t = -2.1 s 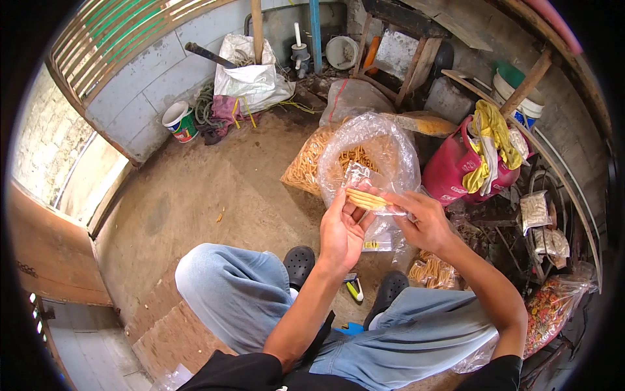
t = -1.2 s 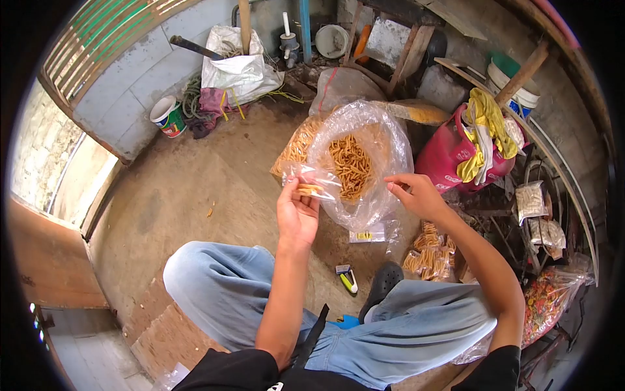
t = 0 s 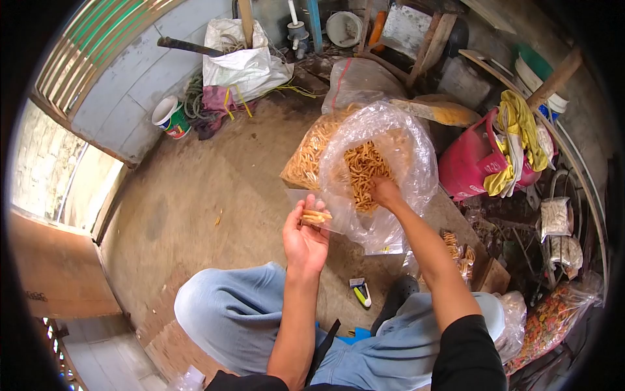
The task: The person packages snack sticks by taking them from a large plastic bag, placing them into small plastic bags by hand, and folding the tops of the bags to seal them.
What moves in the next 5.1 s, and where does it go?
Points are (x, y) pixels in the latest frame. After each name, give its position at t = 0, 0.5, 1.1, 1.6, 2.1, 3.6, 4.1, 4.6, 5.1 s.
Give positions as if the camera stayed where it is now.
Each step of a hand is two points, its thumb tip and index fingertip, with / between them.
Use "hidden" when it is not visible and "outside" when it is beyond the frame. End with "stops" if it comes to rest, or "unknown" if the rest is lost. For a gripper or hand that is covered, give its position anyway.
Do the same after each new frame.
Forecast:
small clear plastic bag of snack sticks: (314, 214) (334, 213) (364, 224) (381, 236) (376, 232) (358, 223) (319, 207) (332, 204) (331, 207)
few golden snack sticks: hidden (388, 170) (409, 240) (396, 236) hidden hidden hidden hidden hidden
left hand: (297, 208)/(302, 202) (309, 210)/(314, 203) (336, 219)/(345, 214) (359, 230)/(369, 226) (373, 240)/(366, 220) (336, 220)/(353, 209) (299, 211)/(315, 200) (314, 208)/(326, 197) (317, 212)/(323, 203)
right hand: (375, 187)/(373, 183) (389, 169)/(386, 165) (429, 247)/(422, 233) (419, 239)/(421, 232) (404, 241)/(404, 224) (410, 246)/(400, 231) (392, 197)/(389, 195) (370, 198)/(367, 193) (375, 184)/(376, 181)

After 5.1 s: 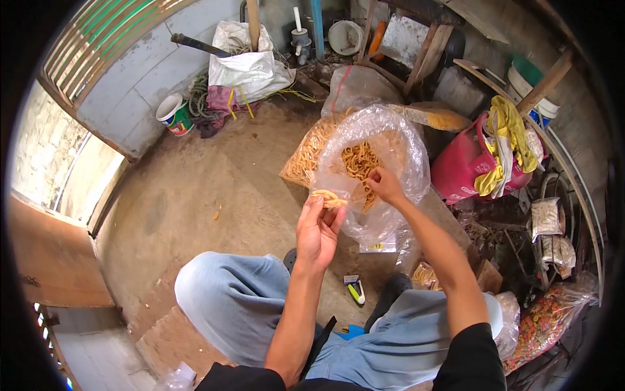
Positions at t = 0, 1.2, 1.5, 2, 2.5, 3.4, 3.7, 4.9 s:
small clear plastic bag of snack sticks: (330, 195) (333, 201) (327, 202) (326, 199) (339, 196) (378, 215) (379, 215) (374, 211)
bunch of curved snack sticks: hidden hidden hidden hidden (373, 156) (406, 233) (388, 234) (405, 217)
left hand: (317, 199)/(322, 192) (324, 205)/(333, 198) (317, 204)/(325, 197) (314, 201)/(317, 194) (321, 201)/(324, 192) (368, 220)/(368, 202) (368, 223)/(363, 202) (340, 207)/(362, 198)
right hand: (370, 182)/(371, 180) (394, 185)/(392, 179) (382, 191)/(380, 189) (373, 181)/(371, 178) (385, 167)/(387, 165) (430, 231)/(434, 226) (414, 235)/(414, 232) (433, 232)/(428, 219)

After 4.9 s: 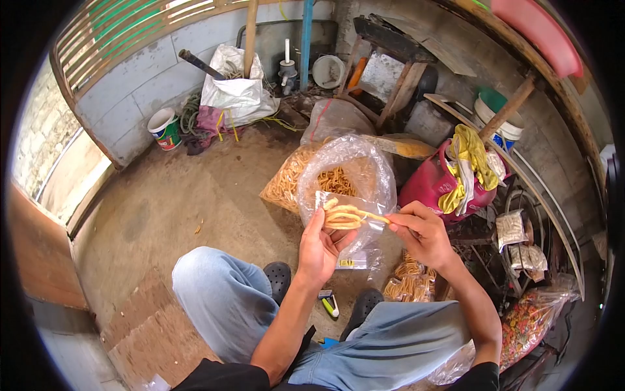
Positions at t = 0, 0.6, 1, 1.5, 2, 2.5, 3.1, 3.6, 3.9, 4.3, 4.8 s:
small clear plastic bag of snack sticks: (347, 214) (355, 219) (350, 219) (318, 208) (299, 210) stops
left hand: (320, 211)/(337, 205) (334, 215)/(347, 208) (341, 219)/(346, 210) (309, 208)/(314, 200) (294, 207)/(298, 200) stops
right hand: (395, 227)/(391, 216) (379, 230)/(373, 219) (376, 228)/(374, 218) (387, 217)/(377, 205) (349, 217)/(345, 213) (337, 218)/(333, 213) (344, 214)/(342, 211) (341, 201)/(342, 201) (337, 215)/(337, 211) (333, 217)/(336, 214) (341, 214)/(341, 211)

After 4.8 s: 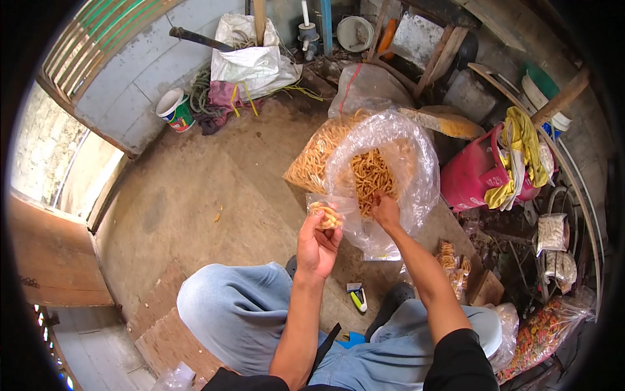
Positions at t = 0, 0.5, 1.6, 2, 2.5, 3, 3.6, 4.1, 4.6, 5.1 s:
small clear plastic bag of snack sticks: (328, 214) (331, 214) (357, 219) (407, 247) (424, 259) (413, 247) (433, 265) (430, 265) (424, 266) (365, 222)
pair of golden snack sticks: hidden hidden (416, 166) (460, 257) (454, 248) (465, 259) (447, 261) hidden hidden hidden
left hand: (318, 212)/(324, 206) (322, 212)/(327, 208) (346, 217)/(356, 210) (387, 237)/(401, 233) (408, 250)/(420, 250) (392, 244)/(407, 241) (412, 259)/(425, 251) (421, 272)/(432, 262) (415, 273)/(425, 258) (359, 233)/(363, 219)
right hand: (376, 202)/(375, 198) (367, 195)/(372, 196) (421, 177)/(420, 179) (471, 268)/(464, 267) (460, 266)/(455, 259) (482, 272)/(484, 260) (468, 270)/(470, 261) (459, 268)/(456, 261) (455, 279)/(446, 264) (450, 211)/(441, 205)

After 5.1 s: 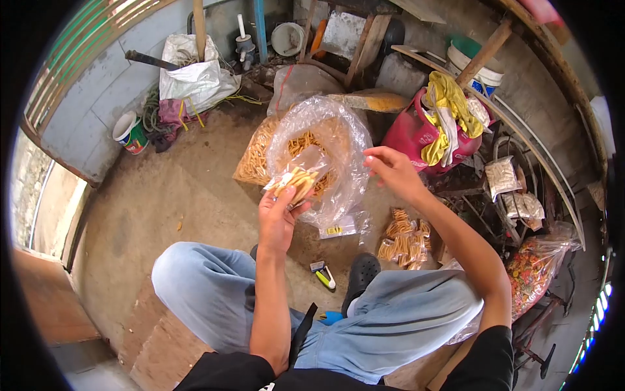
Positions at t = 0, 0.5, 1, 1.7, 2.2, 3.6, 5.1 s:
small clear plastic bag of snack sticks: (297, 179) (282, 190) (299, 201) (332, 206) (358, 221) (347, 214) (274, 200)
golden snack stick: hidden hidden hidden (384, 185) (364, 210) hidden hidden
left hand: (293, 188)/(296, 178) (255, 187)/(278, 181) (267, 188)/(289, 187) (298, 191)/(323, 191) (327, 199)/(354, 203) (353, 220)/(349, 203) (252, 193)/(261, 188)
right hand: (373, 157)/(365, 157) (319, 183)/(320, 183) (317, 182)/(320, 182) (403, 188)/(402, 185) (384, 210)/(386, 206) (367, 214)/(368, 203) (321, 183)/(320, 182)

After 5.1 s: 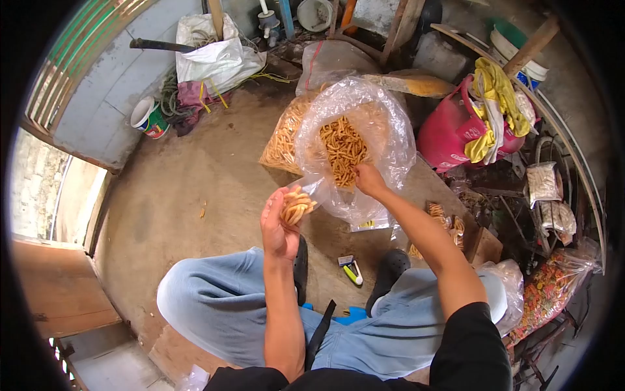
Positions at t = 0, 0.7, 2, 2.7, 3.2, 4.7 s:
small clear plastic bag of snack sticks: (301, 201) (295, 205) (378, 234) (377, 235) (370, 233) (304, 204)
golden snack stick: hidden hidden (403, 215) (375, 219) hidden hidden
left hand: (276, 194)/(287, 187) (269, 199)/(281, 194) (341, 212)/(364, 208) (382, 238)/(377, 212) (362, 227)/(365, 206) (279, 200)/(289, 189)
right hand: (355, 174)/(353, 173) (352, 179)/(351, 168) (433, 217)/(433, 209) (403, 225)/(402, 213) (406, 224)/(397, 211) (350, 175)/(347, 172)

